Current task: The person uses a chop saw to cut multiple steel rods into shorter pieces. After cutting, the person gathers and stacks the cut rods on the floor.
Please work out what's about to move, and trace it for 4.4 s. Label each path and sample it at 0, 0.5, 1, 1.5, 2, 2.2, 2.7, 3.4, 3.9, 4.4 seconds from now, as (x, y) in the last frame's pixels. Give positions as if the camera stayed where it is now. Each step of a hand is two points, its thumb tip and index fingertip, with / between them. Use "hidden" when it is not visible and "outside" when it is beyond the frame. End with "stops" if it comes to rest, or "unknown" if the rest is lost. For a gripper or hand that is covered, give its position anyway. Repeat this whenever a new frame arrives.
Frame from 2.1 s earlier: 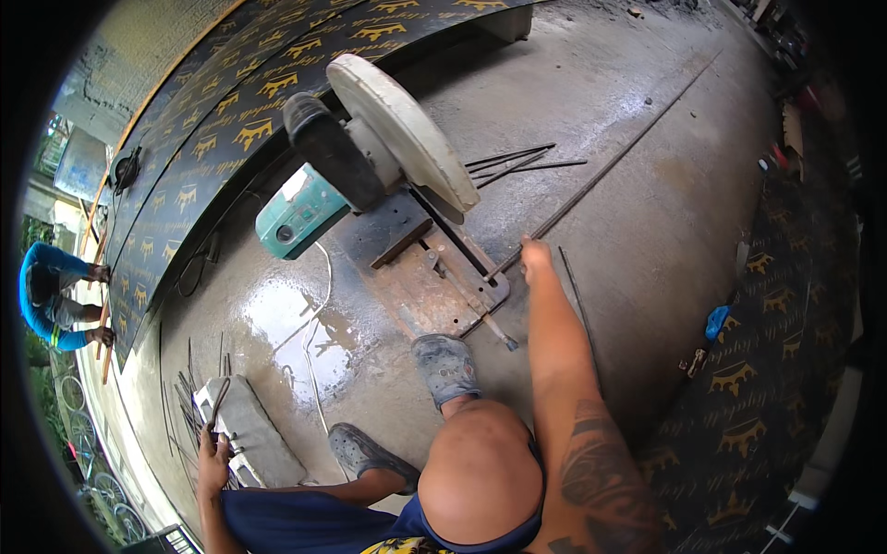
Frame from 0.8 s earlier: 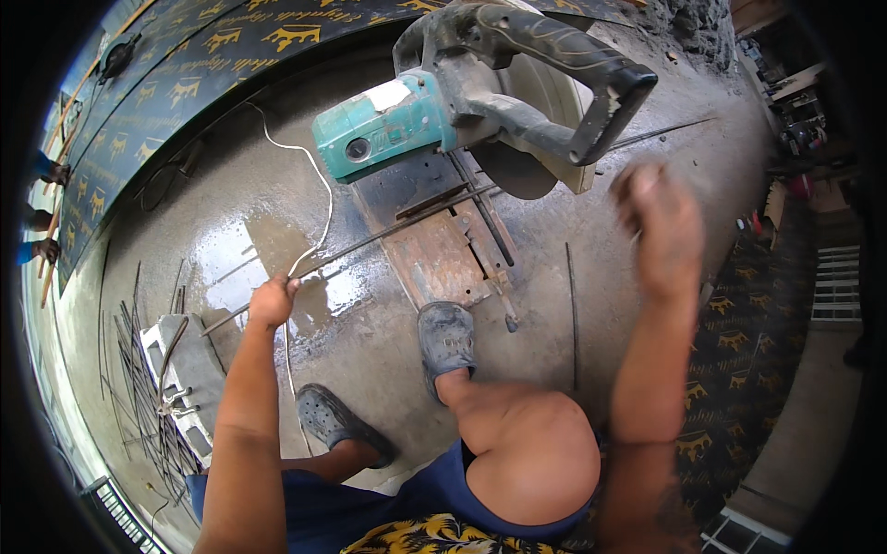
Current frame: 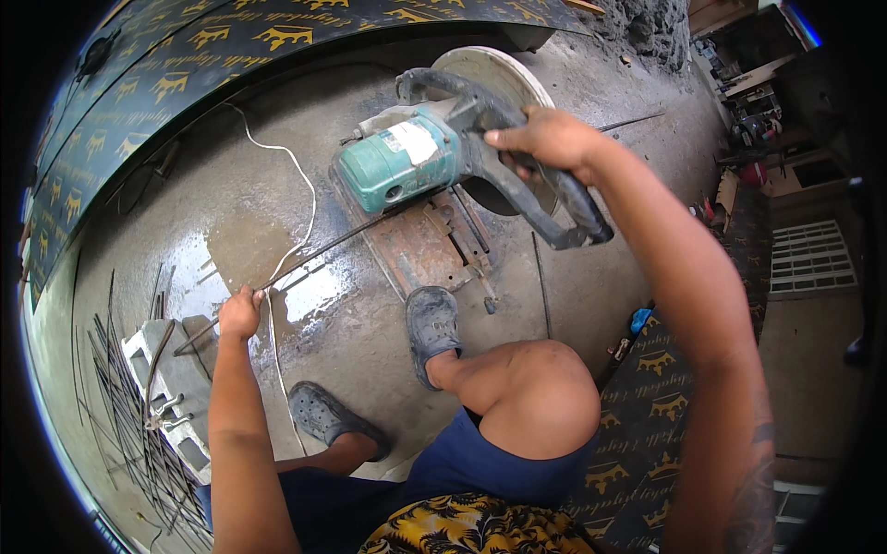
teal chop saw: (450, 152) (454, 178) (456, 182) (453, 185) (446, 179) (453, 191) (438, 129) (442, 141) stops
long steel rod: (395, 212) (359, 232) (355, 233) (348, 235) (343, 228) (357, 233) hidden hidden (611, 147) (611, 147)
short steel rod: (542, 284) (542, 284) (542, 284) (542, 284) (542, 284) (542, 284) (542, 284) (532, 286) (527, 287) (508, 244)
left hand: (259, 293)/(247, 298) (261, 294)/(250, 298) (261, 293)/(251, 297) (257, 291)/(249, 295) (251, 289)/(244, 292) (261, 292)/(252, 295) (243, 313)/(233, 327) (142, 515)/(135, 527) (139, 384)/(127, 362) (160, 389)/(153, 375)
right hand: (483, 136)/(504, 141) (501, 201)/(517, 174) (501, 206)/(515, 178) (497, 206)/(511, 183) (489, 203)/(508, 171) (496, 221)/(518, 188) (454, 82)/(462, 93) (656, 124)/(646, 117) (532, 331)/(544, 330) (517, 268)/(514, 277)

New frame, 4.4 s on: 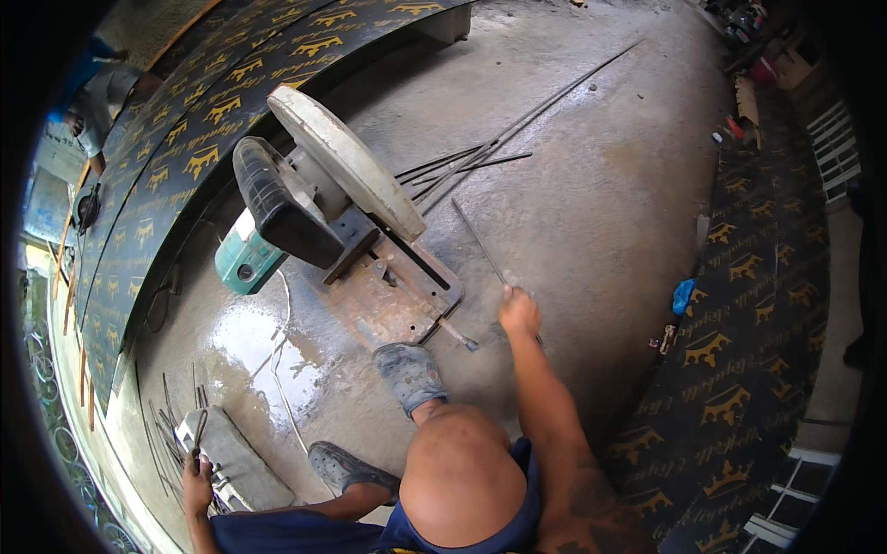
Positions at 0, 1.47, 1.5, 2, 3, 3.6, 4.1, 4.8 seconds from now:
teal chop saw: (319, 222) (319, 222) (319, 222) (319, 222) (323, 199) (362, 227) (372, 241) (375, 241)
long steel rod: (524, 122) (544, 192) (545, 194) (431, 262) (328, 287) (312, 312) (309, 313) (318, 312)
short steel rod: (492, 263) (527, 326) stops
left hand: (203, 459)/(199, 450) (284, 439)/(275, 414) (310, 427)/(301, 398) (382, 329)/(373, 348) (282, 368)/(274, 376) stops
right hand: (508, 287)/(512, 296) (471, 296)/(464, 306) (464, 305)/(457, 315) (375, 411)/(380, 419) (242, 174)/(284, 168) (346, 255)/(397, 215) (375, 265)/(412, 211) (378, 268)/(407, 220)

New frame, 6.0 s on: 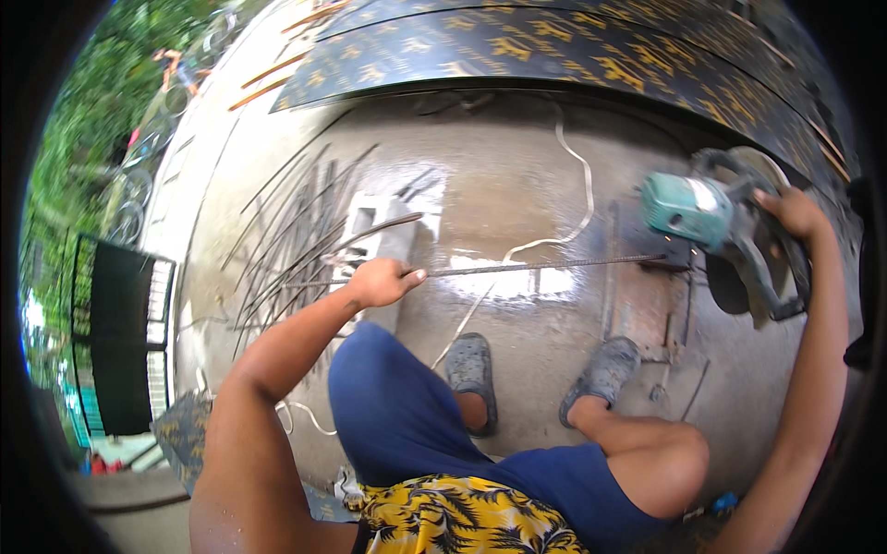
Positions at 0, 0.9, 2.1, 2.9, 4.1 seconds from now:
teal chop saw: (723, 229) (698, 231) stops
long steel rod: hidden (769, 287) (769, 287) (769, 287) (618, 282)
short steel rod: (696, 391) (671, 405) (706, 326) (693, 401) (700, 407)
left hand: (424, 276)/(406, 283) (360, 252)/(360, 236) (375, 264)/(371, 259) (372, 262)/(369, 252) (591, 285)/(562, 282)
right hand: (758, 191)/(772, 208) (649, 437)/(659, 443) (698, 345)/(692, 349) (689, 390)/(689, 393) (618, 363)/(601, 362)

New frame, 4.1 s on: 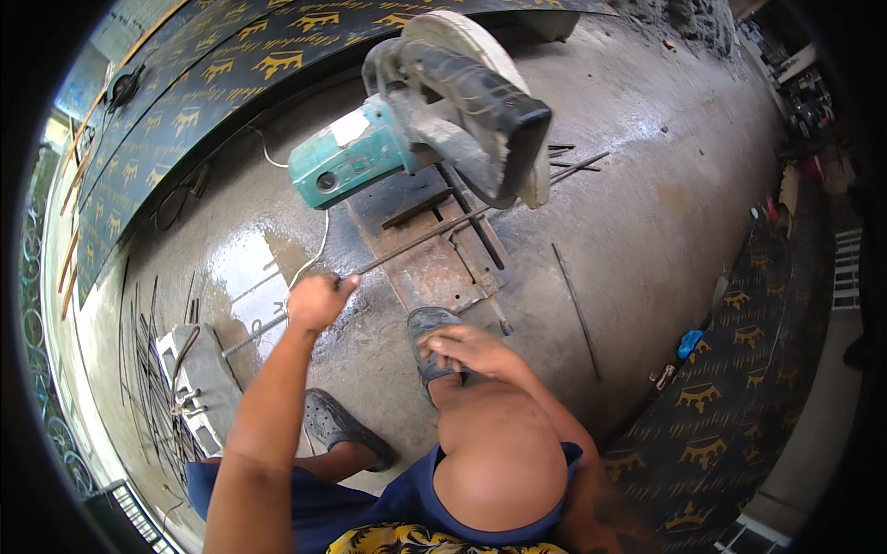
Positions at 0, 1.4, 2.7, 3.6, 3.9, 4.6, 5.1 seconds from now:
teal chop saw: (413, 141) (429, 133) (456, 192) (456, 197) (457, 202) (422, 133) (418, 125)
long steel rod: (416, 242) (370, 255) (373, 250) (370, 250) (366, 253) (287, 297) (222, 403)
left hand: (358, 279)/(337, 293) (291, 302)/(283, 308) (286, 300)/(278, 310) (286, 304)/(280, 307) (286, 302)/(281, 307) (217, 348)/(211, 360) (220, 485)/(229, 500)
right hand: (429, 342)/(419, 347) (399, 78)/(445, 93) (480, 232)/(522, 188) (480, 241)/(522, 195) (485, 251)/(527, 207) (362, 72)/(429, 72) (398, 48)/(454, 50)

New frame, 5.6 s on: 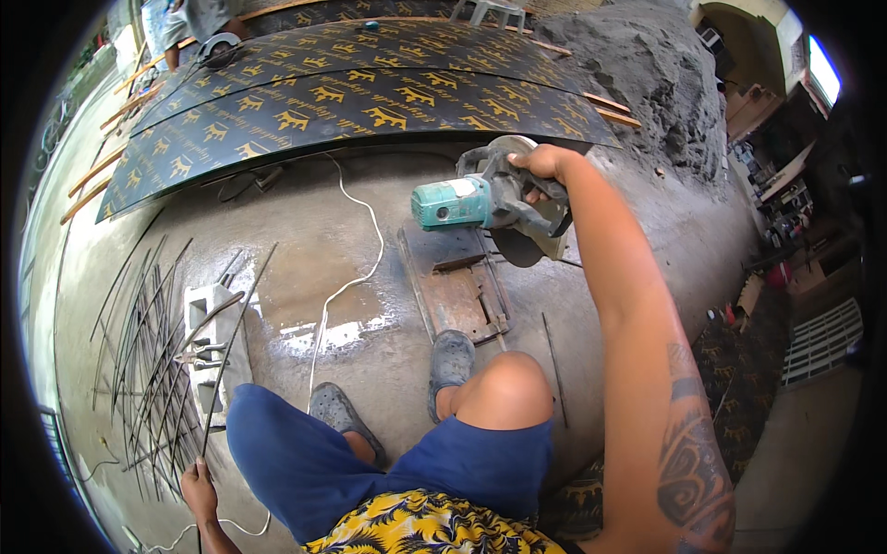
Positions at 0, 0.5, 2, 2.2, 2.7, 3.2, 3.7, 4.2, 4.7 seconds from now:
teal chop saw: (491, 205) (488, 225) (491, 224) (491, 221) (494, 204) (485, 193) (500, 193) (498, 191) (487, 204)
long steel rod: (229, 346) (222, 337) (210, 330) (206, 335) (200, 347) (189, 399) (179, 420) (109, 385) hidden
left hand: (198, 455)/(204, 478) (198, 448)/(206, 468) (197, 441)/(206, 463) (196, 443)/(206, 464) (194, 453)/(205, 475) (196, 465)/(209, 484) (198, 466)/(209, 477) (129, 398)/(120, 408) (205, 314)/(203, 300)
right hand: (505, 158)/(515, 174) (513, 206)/(524, 224) (520, 203)/(545, 207) (520, 197)/(543, 200) (519, 158)/(536, 165) (518, 149)/(537, 139) (557, 164)/(569, 138) (571, 186)/(592, 166) (459, 281)/(464, 277)

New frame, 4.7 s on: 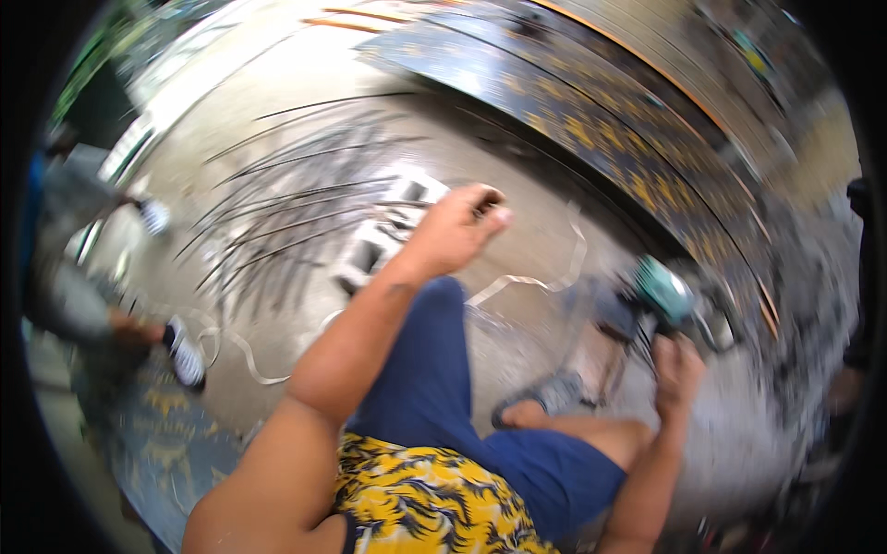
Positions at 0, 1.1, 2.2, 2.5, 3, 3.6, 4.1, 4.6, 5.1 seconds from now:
teal chop saw: (672, 307) (672, 307) (672, 307) (672, 307) (675, 309) (659, 319) (658, 313) (661, 313) (649, 377)
short steel rod: hidden (606, 463) (643, 413) (643, 406) (643, 406) (643, 406) (643, 406) (643, 406) hidden
left hand: (507, 215)/(499, 203) (478, 218)/(470, 222) (512, 264)/(507, 256) (506, 288)/(505, 269) (552, 334)/(548, 301) (331, 329)/(321, 330) (225, 496)/(217, 501) (189, 445)/(186, 456) (180, 445)/(175, 456)
right hand: (664, 343)/(664, 343) (576, 477)/(587, 480) (632, 433)/(637, 438) (727, 398)/(735, 395) (725, 295)/(735, 305) (697, 330)/(702, 338) (696, 318)/(700, 324) (701, 323)/(706, 327) (700, 402)/(699, 404)

